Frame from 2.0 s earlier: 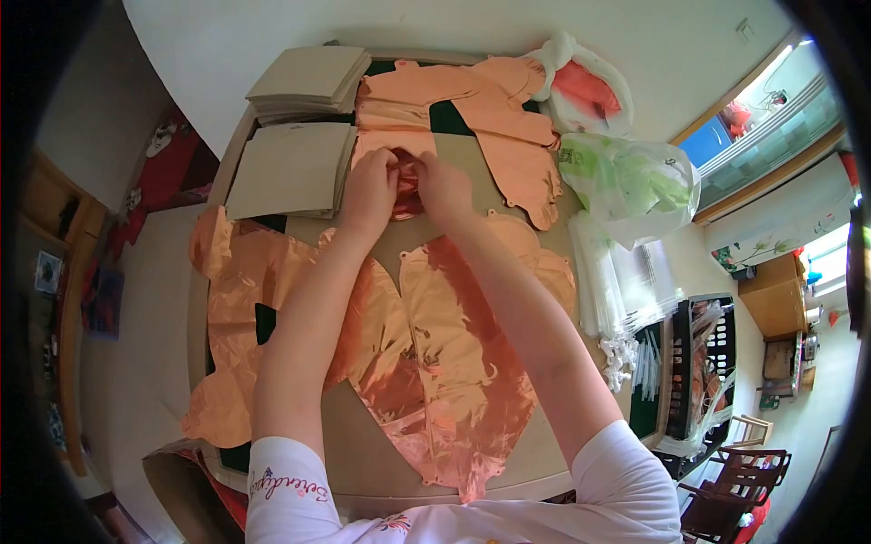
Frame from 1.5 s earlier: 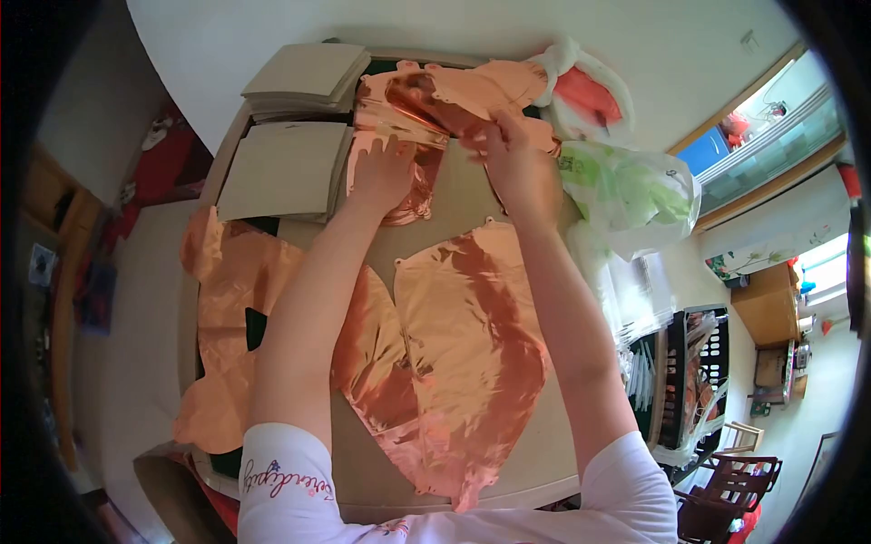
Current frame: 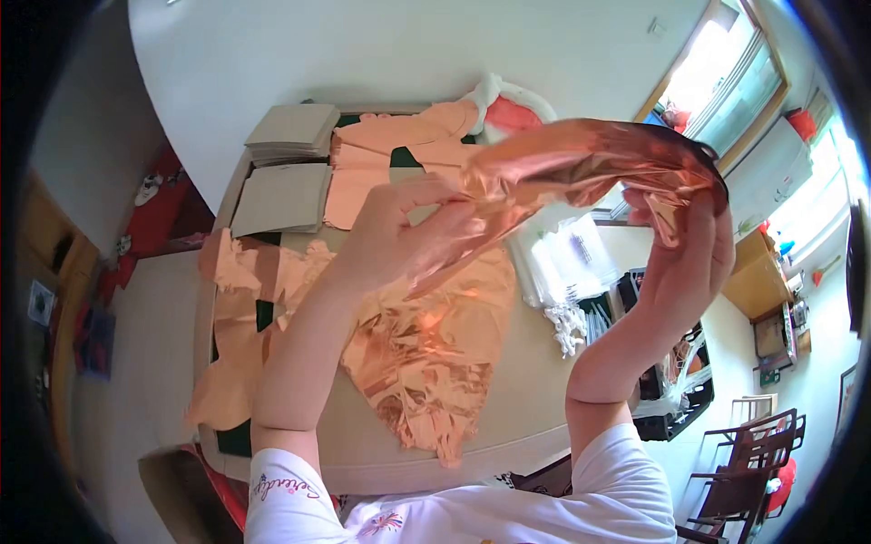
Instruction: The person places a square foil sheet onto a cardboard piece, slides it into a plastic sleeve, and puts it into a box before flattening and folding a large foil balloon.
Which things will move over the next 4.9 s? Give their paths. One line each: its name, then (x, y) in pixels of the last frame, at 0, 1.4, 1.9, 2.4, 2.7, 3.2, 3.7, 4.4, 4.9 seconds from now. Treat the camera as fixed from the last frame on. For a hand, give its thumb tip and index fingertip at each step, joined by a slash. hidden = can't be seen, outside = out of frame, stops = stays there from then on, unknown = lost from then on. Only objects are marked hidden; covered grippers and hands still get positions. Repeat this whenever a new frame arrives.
long rose-gold foil balloon: (551, 166) (494, 425) (455, 421) (468, 269) (436, 345) (426, 335) (421, 337) (424, 331) (421, 330)
angular rose-gold foil balloon: (449, 333) (449, 333) (449, 333) (449, 333) (449, 333) (449, 333) (449, 333) (482, 298) (484, 294)
left hand: (467, 208)/(467, 193) (428, 383)/(437, 341) (494, 351)/(495, 291) (442, 258)/(456, 210) (420, 422)/(428, 404) (421, 408)/(429, 395) stops
right hand: (702, 193)/(682, 172) (829, 297)/(792, 249) (761, 281)/(732, 199) (458, 341)/(451, 317) (477, 252)/(466, 233) (469, 283)/(456, 255) (444, 295)/(440, 273) (470, 231)/(468, 223) (472, 227)/(477, 224)

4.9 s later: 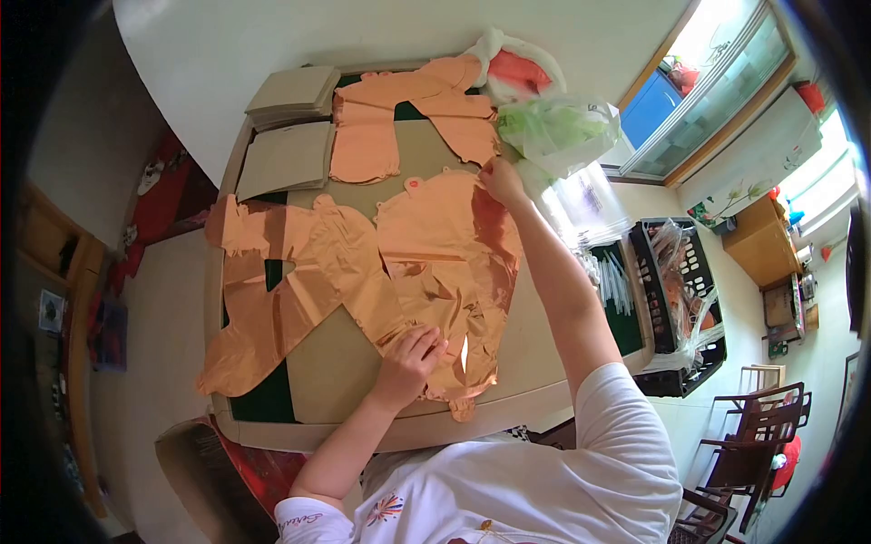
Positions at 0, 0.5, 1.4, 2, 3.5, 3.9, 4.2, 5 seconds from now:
left hand: (436, 355)/(444, 342) (436, 357)/(443, 343) (434, 355)/(440, 342) (438, 352)/(442, 339) (421, 345)/(433, 325) (389, 344)/(389, 325) (387, 341)/(389, 322) (464, 340)/(470, 310)
right hand: (480, 175)/(485, 172) (483, 172)/(489, 176) (490, 171)/(496, 164) (492, 282)/(491, 261) stops

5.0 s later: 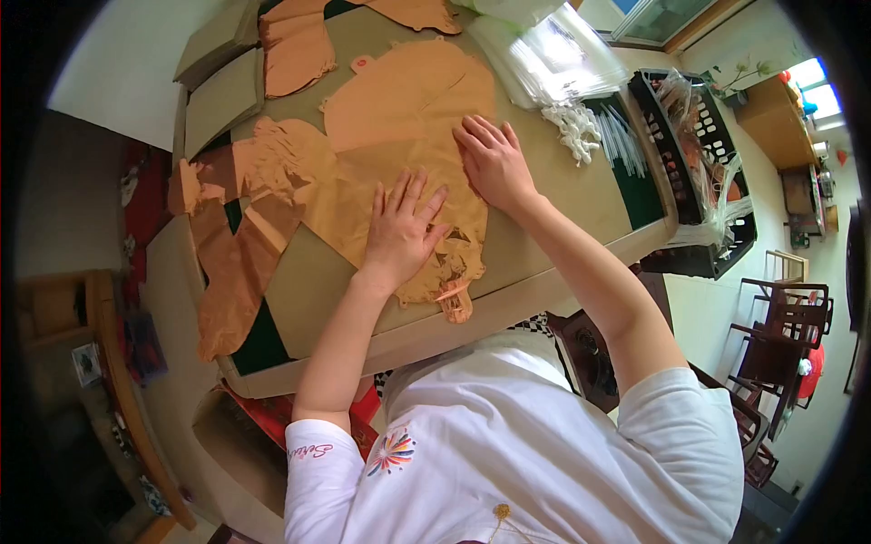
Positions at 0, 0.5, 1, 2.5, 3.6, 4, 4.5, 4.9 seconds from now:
left hand: (444, 226)/(442, 189) (437, 214)/(433, 180) (399, 152)/(391, 126) (417, 145)/(406, 115) (428, 183)/(416, 147) (443, 226)/(437, 188) unknown
right hand: (467, 151)/(461, 130) (467, 152)/(461, 130) (468, 150)/(461, 129) (470, 154)/(463, 132) (469, 154)/(462, 133) (467, 150)/(461, 131) (478, 138)/(487, 126) (459, 141)/(465, 129)

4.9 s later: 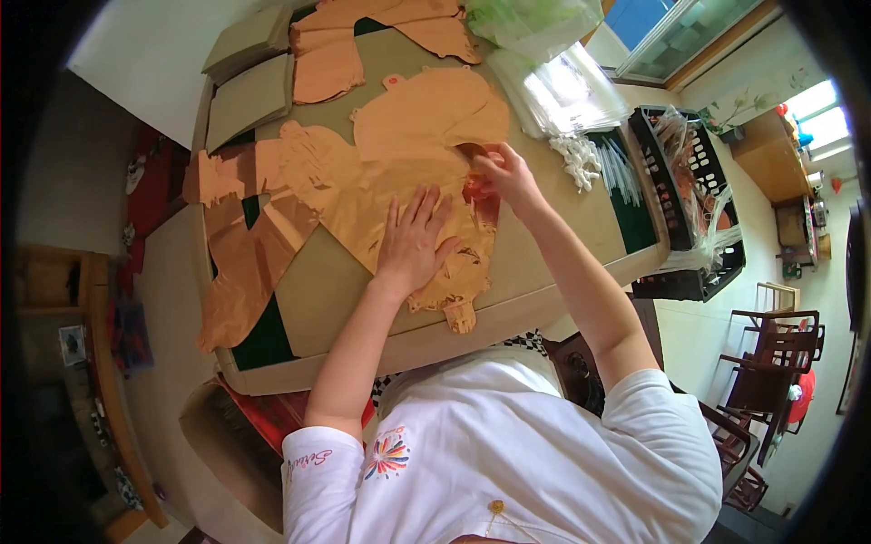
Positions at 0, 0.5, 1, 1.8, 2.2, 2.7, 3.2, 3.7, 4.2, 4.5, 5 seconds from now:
angular rose-gold foil balloon: (479, 177) (472, 169) (468, 174) (481, 155) (482, 144) (483, 144) (486, 173) (470, 166) (472, 149) (478, 140) (481, 147)
left hand: (455, 239)/(448, 200) (455, 240)/(444, 198) (455, 241)/(446, 198) (447, 242)/(448, 217) (447, 242)/(447, 216) (445, 240)/(445, 217) (442, 239)/(443, 219) (443, 240)/(444, 219) (436, 205)/(439, 187) (437, 171)/(435, 150) (435, 176)/(435, 152)
right hand: (474, 163)/(480, 152) (482, 187)/(478, 165) (495, 175)/(497, 141) (474, 191)/(469, 173) (463, 188)/(457, 167) (446, 187)/(436, 162) (493, 155)/(496, 149) (469, 194)/(458, 166) (460, 195)/(450, 168) (458, 193)/(449, 168) (468, 90)/(479, 72)

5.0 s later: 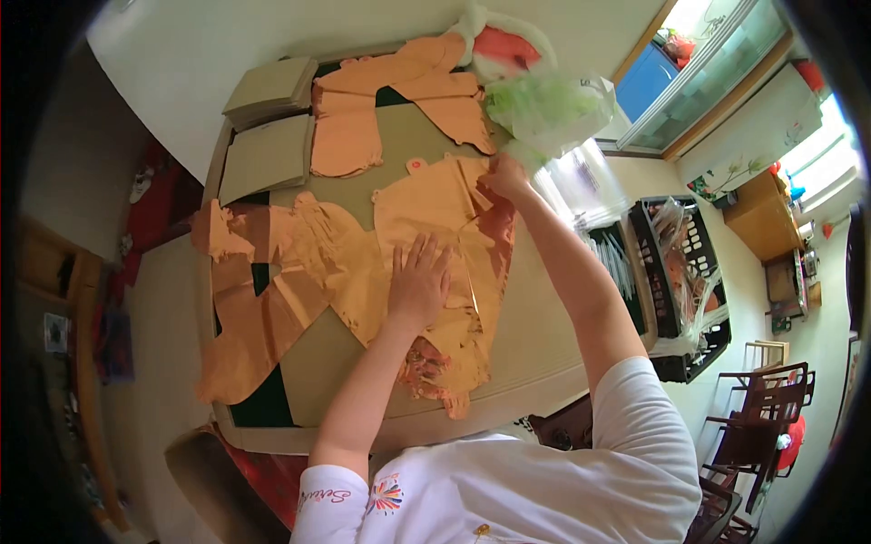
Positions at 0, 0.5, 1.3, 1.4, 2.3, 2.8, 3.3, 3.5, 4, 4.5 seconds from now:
angular rose-gold foil balloon: (487, 238) (487, 224) (451, 216) (431, 205) (426, 200) (435, 198) (426, 197) (423, 197) (422, 198) (414, 205)
right hand: (481, 180)/(492, 161) (472, 170)/(480, 159) (435, 160)/(436, 140) (438, 143)/(435, 127) (469, 237)/(461, 211) (464, 247)/(450, 222) (457, 245)/(448, 217) (455, 239)/(454, 210) (453, 240)/(454, 208) (450, 248)/(445, 217)

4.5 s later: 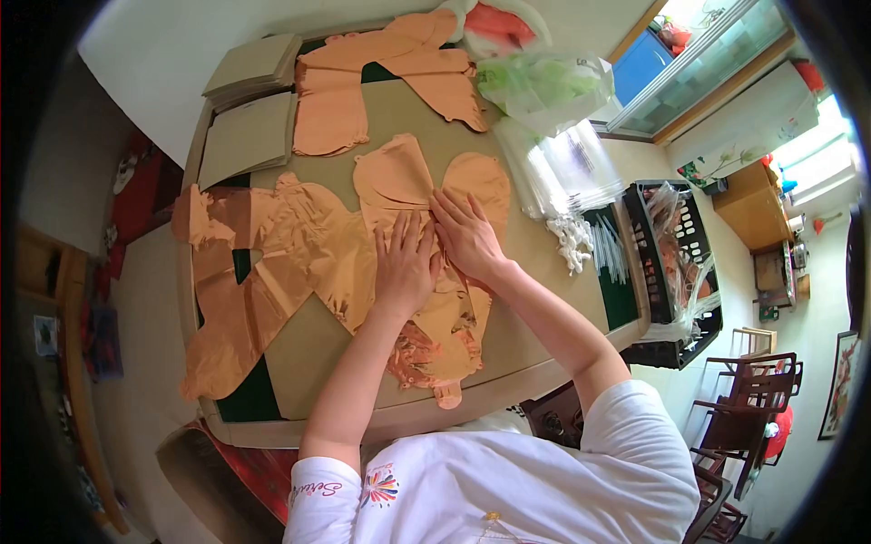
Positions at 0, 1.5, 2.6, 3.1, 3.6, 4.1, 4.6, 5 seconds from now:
long rose-gold foil balloon: (419, 256) (417, 253) (423, 262) (422, 270) (423, 290) (424, 297) (424, 306) (425, 305)
heart-shaped rose-gold foil balloon: (343, 260) (343, 260) (368, 267) (357, 275) stops
left hand: (437, 255)/(427, 222) (425, 182)/(421, 159) (428, 231)/(417, 200) (425, 235)/(420, 201) (429, 228)/(421, 194) (428, 232)/(422, 207) (419, 226)/(416, 201) (425, 247)/(417, 223)
right hand: (439, 229)/(434, 197) (440, 231)/(434, 202) (477, 183)/(487, 177) (452, 235)/(446, 204) (447, 223)/(440, 195) (440, 248)/(429, 218) stops

